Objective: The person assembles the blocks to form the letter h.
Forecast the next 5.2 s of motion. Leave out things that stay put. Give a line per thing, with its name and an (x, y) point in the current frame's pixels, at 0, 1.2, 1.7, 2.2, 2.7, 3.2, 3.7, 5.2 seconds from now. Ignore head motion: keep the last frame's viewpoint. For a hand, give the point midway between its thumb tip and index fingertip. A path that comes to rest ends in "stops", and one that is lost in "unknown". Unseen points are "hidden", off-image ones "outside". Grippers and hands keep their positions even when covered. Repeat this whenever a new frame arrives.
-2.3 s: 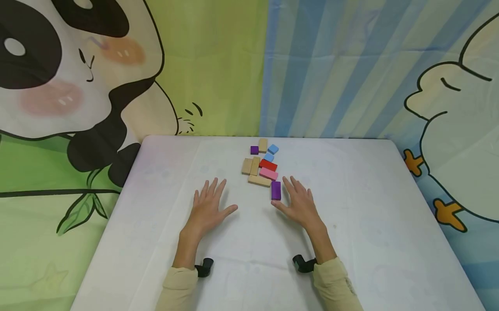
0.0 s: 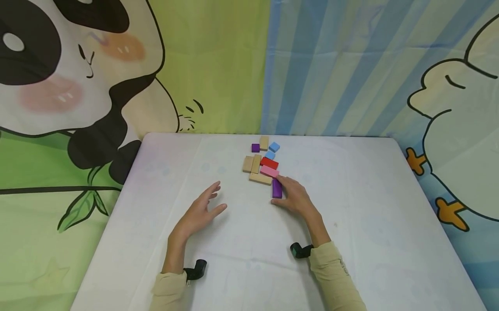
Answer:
long purple block: hidden (279, 186) (268, 187) (248, 187) (213, 199) (197, 207) (196, 207) (196, 210)

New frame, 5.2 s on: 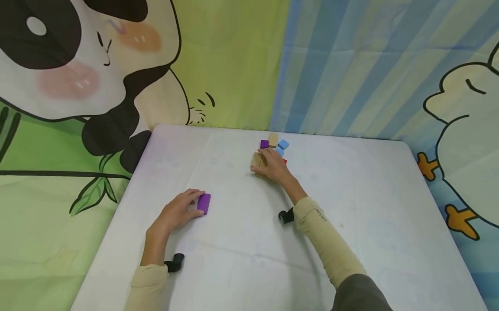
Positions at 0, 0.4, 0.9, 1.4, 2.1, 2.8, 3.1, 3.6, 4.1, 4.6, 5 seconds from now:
short wide wooden block: (256, 160) (256, 160) (256, 160) (255, 160) (255, 160) (217, 177) (209, 183) stops
right hand: (252, 160) (252, 161) (252, 162) (252, 162) (253, 159) (213, 177) (205, 184) stops

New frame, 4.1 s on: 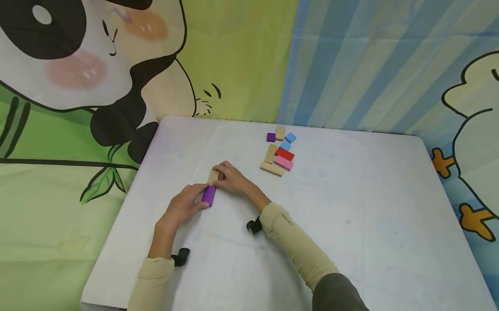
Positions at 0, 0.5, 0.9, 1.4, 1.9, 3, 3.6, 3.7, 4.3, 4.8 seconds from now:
long wooden block: (271, 154) (271, 154) (271, 154) (271, 154) (271, 154) (268, 153) (267, 152) (267, 152) (248, 151) (219, 159)
right hand: (210, 176) (210, 175) (210, 175) (212, 175) (241, 149) (268, 154) (266, 156) (266, 156) (246, 153) (218, 161)

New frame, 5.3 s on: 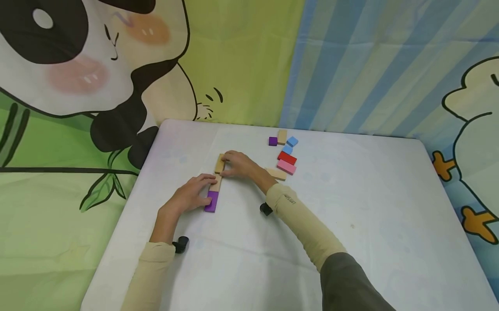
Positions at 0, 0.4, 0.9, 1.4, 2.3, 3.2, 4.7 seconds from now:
long wooden block: (277, 174) (277, 174) (277, 174) (277, 174) (277, 174) (275, 173) (269, 183)
left hand: (212, 191) (212, 191) (212, 191) (212, 191) (217, 182) stops
right hand: (219, 168) (221, 167) (220, 168) (220, 168) (230, 163) (273, 174) (266, 182)

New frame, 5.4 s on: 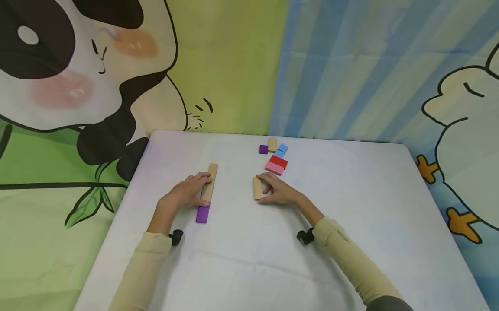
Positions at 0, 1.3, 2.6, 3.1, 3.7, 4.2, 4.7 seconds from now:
long wooden block: (257, 188) (220, 156) (215, 155) stops
right hand: (255, 189) (218, 155) (213, 152) (213, 152) (214, 151) (233, 127) (281, 136)

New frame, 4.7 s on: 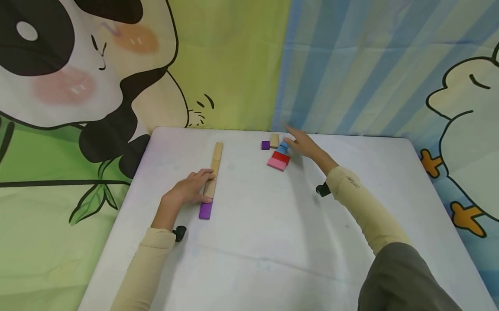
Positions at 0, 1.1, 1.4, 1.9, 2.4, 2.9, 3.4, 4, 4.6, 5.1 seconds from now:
red block: (281, 157) (281, 157) (280, 157) (280, 159) (280, 157) (278, 157) (279, 159) (279, 160) (238, 166) (228, 173)
right hand: (282, 132) (279, 151) (274, 158) (272, 162) (273, 157) (276, 153) (274, 160) (276, 160) (235, 167) (224, 174)

